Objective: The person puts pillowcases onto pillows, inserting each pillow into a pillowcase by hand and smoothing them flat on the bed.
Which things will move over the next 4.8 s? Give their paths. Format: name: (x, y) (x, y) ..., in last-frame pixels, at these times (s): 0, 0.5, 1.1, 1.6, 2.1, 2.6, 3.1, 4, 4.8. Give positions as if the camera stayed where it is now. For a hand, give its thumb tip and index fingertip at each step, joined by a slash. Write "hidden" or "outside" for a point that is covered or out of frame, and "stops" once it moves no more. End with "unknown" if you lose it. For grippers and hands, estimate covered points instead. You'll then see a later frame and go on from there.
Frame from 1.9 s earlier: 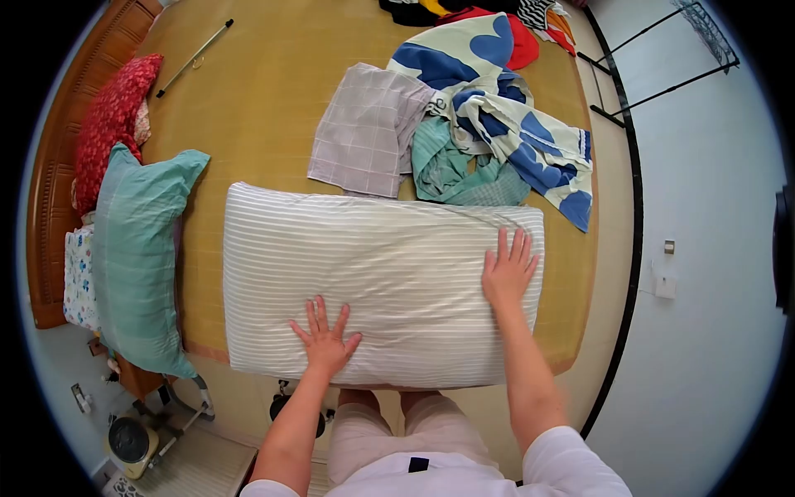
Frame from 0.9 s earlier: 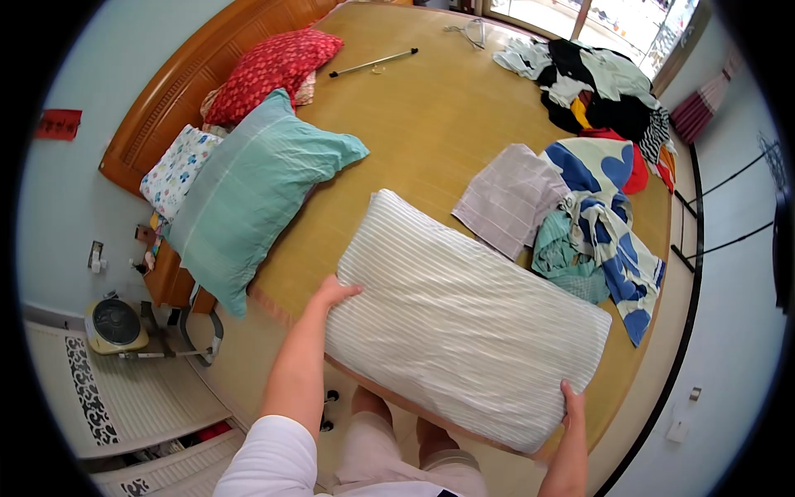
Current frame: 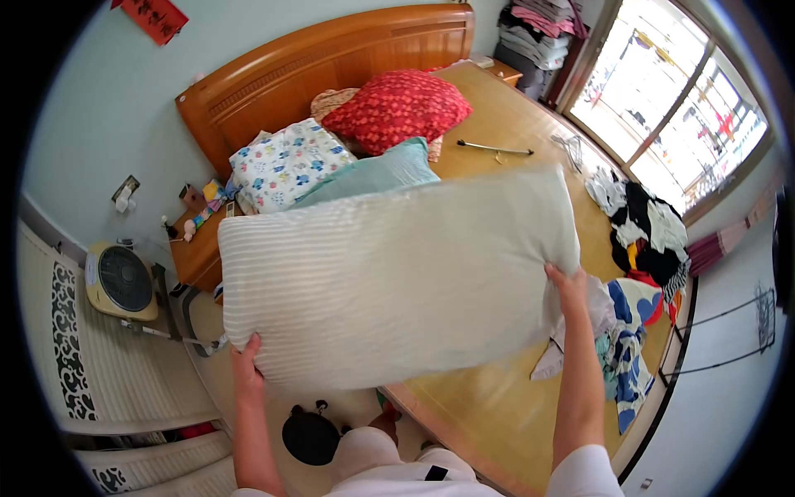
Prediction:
white striped pillow: (404, 281) (343, 240) (356, 230) (361, 229) (370, 231) (378, 234) stops
red floral pillow: (400, 109) (400, 109) (400, 109) (400, 109) (400, 109) (400, 109) (400, 109) (394, 115) (462, 112)
cream and orange floral pillow: (333, 104) (333, 104) (333, 104) (333, 104) (333, 104) (333, 104) (333, 104) (333, 104) (392, 123)
left hand: (257, 335)/(252, 324) (255, 288)/(245, 294) (296, 254)/(283, 238) (290, 257)/(275, 244) unknown
right hand: (548, 268)/(554, 261) (457, 202)/(463, 186) (365, 229)/(372, 208) (400, 257)/(404, 232) (462, 333)/(473, 307) (410, 178)/(420, 155) (395, 133)/(407, 134) (406, 140)/(417, 143) (514, 110)/(518, 115)

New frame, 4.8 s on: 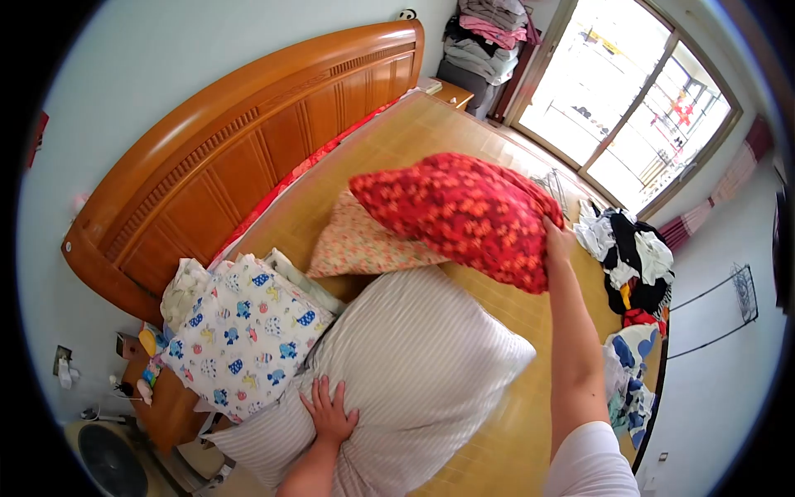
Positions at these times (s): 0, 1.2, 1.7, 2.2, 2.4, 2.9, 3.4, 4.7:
red floral pillow: (470, 217) (594, 384) (630, 388) (620, 460) (614, 458) (620, 463) (603, 485) (591, 488)
cream and orange floral pillow: (366, 241) (525, 305) (537, 334) (542, 364) stops
left hand: (355, 411)/(341, 385) (460, 496)/(462, 476) (435, 496)/(436, 476) (456, 492)/(451, 469) outside/(466, 477) outside outside/(580, 485) outside/(576, 493)
right hand: (545, 215)/(545, 217) (593, 421)/(594, 423) (639, 404)/(637, 402) (678, 488)/(682, 482) (677, 486)/(679, 481) (642, 439)/(648, 431) (592, 487)/(588, 480) (643, 422)/(648, 416)

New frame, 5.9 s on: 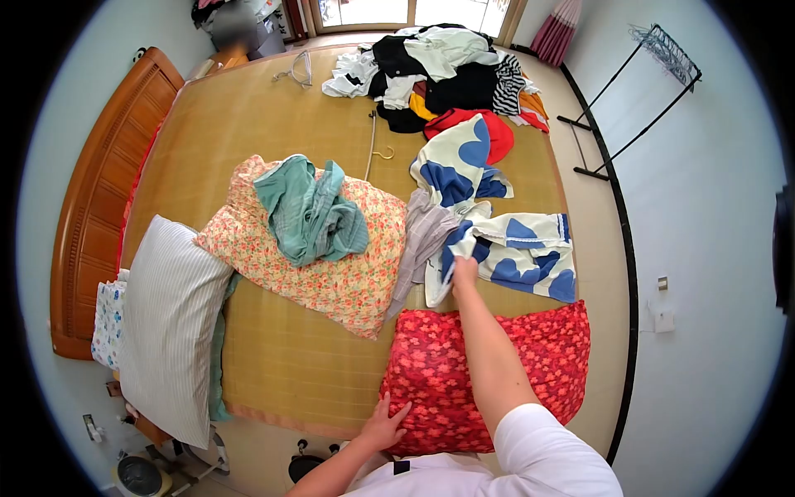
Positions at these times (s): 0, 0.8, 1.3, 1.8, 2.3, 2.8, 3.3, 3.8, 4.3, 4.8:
white pillowcase with blue patches: (507, 253) (468, 413) outside outside hidden outside outside outside outside outside
left hand: (407, 431)/(412, 403) (411, 389)/(441, 385) (203, 443)/(192, 412) (199, 470)/(194, 453) (147, 494)/(144, 469) (210, 459)/(223, 438) (300, 456)/(308, 442) (244, 493)/(250, 476) (235, 483)/(229, 461) (306, 452)/(278, 423)
right hand: (452, 255)/(459, 257) (461, 457)/(457, 415) (452, 484)/(466, 446) (356, 462)/(352, 432) (358, 411)/(326, 402) (307, 478)/(297, 478) (350, 494)/(335, 490) (309, 447)/(313, 438) (324, 419)/(308, 419) (299, 484)/(291, 483)

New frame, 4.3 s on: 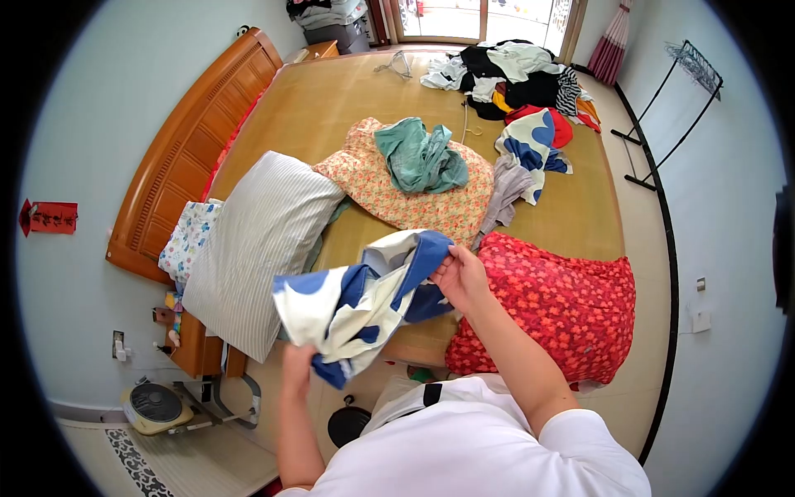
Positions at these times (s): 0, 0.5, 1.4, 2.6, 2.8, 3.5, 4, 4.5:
red floral pillow: (547, 311) (547, 311) (547, 311) (534, 307) (519, 299) (499, 291) (499, 291) (491, 285)
white pillowcase with blue patches: (360, 302) (433, 287) (384, 277) (399, 267) (405, 258) (405, 271) (391, 282) (380, 288)
left hand: (316, 349)/(317, 328) (412, 307)/(392, 278) (368, 329)/(371, 331) (415, 299)/(410, 291) (427, 300)/(421, 290) (418, 354)/(413, 345) (412, 348)/(406, 340) (398, 343)/(393, 339)
right hand: (451, 248)/(438, 246) (443, 257)/(434, 261) (437, 212)/(438, 196) (473, 298)/(449, 286) (444, 309)/(423, 295) (443, 244)/(439, 240) (445, 366)/(427, 351) (450, 320)/(440, 311)

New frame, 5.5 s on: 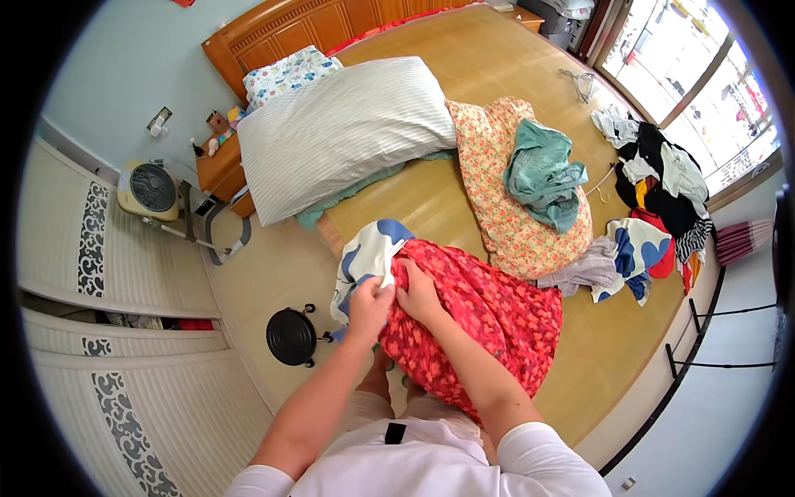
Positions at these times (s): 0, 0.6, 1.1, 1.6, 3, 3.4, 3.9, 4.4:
red floral pillow: (472, 326) (484, 327) (463, 337) (477, 351) (532, 357) (491, 377) (507, 365) (500, 355)
white pillowcase with blue patches: (369, 261) (376, 273) (367, 276) (394, 276) (463, 271) (486, 281) (471, 271) (477, 253)
left hand: (390, 285)/(392, 284) (422, 341)/(423, 335) (391, 317)/(384, 308) (458, 299)/(460, 283) (524, 389)/(535, 381) (418, 323)/(424, 317) (436, 321)/(440, 317) (436, 310)/(430, 308)
right hand: (396, 285)/(399, 260) (383, 308)/(376, 291) (415, 295)/(437, 274) (442, 328)/(441, 320) (484, 294)/(487, 281) (502, 312)/(504, 297) (442, 326)/(448, 312) (480, 301)/(480, 290)

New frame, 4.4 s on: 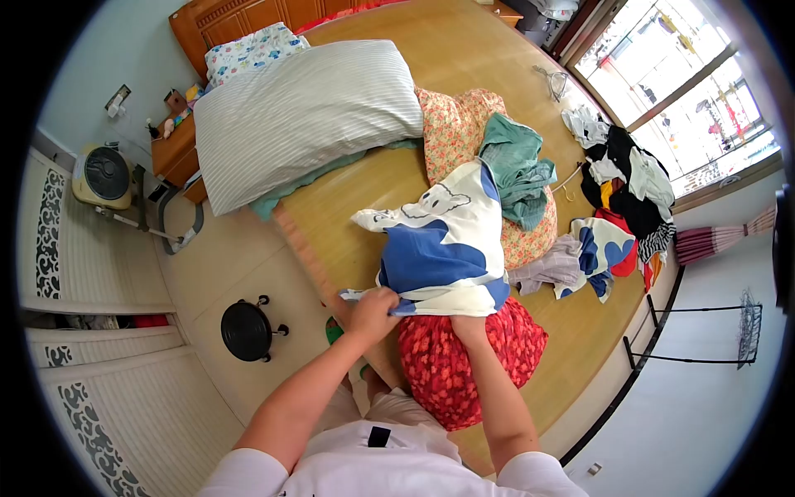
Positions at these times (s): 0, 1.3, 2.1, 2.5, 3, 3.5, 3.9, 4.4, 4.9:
red floral pillow: (466, 353) (473, 334) (451, 343) (448, 332) (449, 302) (467, 273) (477, 272) (494, 281) (517, 311)
white pillowcase with blue patches: (445, 251) (384, 262) (361, 263) (358, 252) (355, 236) (358, 253) (367, 273) (390, 326) (428, 303)
left hand: (402, 310)/(395, 308) (402, 383)/(391, 380) (417, 285)/(408, 262) (403, 263)/(399, 264) (415, 265)/(414, 270) (419, 282)/(423, 282) (334, 220)/(316, 214) (348, 320)/(352, 309) (319, 348)/(320, 342)
right hand: (447, 301)/(447, 289) (383, 285)/(385, 272) (387, 299)/(386, 284) (384, 279)/(385, 269) (384, 286)/(383, 277) (378, 273)/(375, 262) (397, 282)/(389, 272) (420, 265)/(435, 261) (535, 239)/(534, 248)

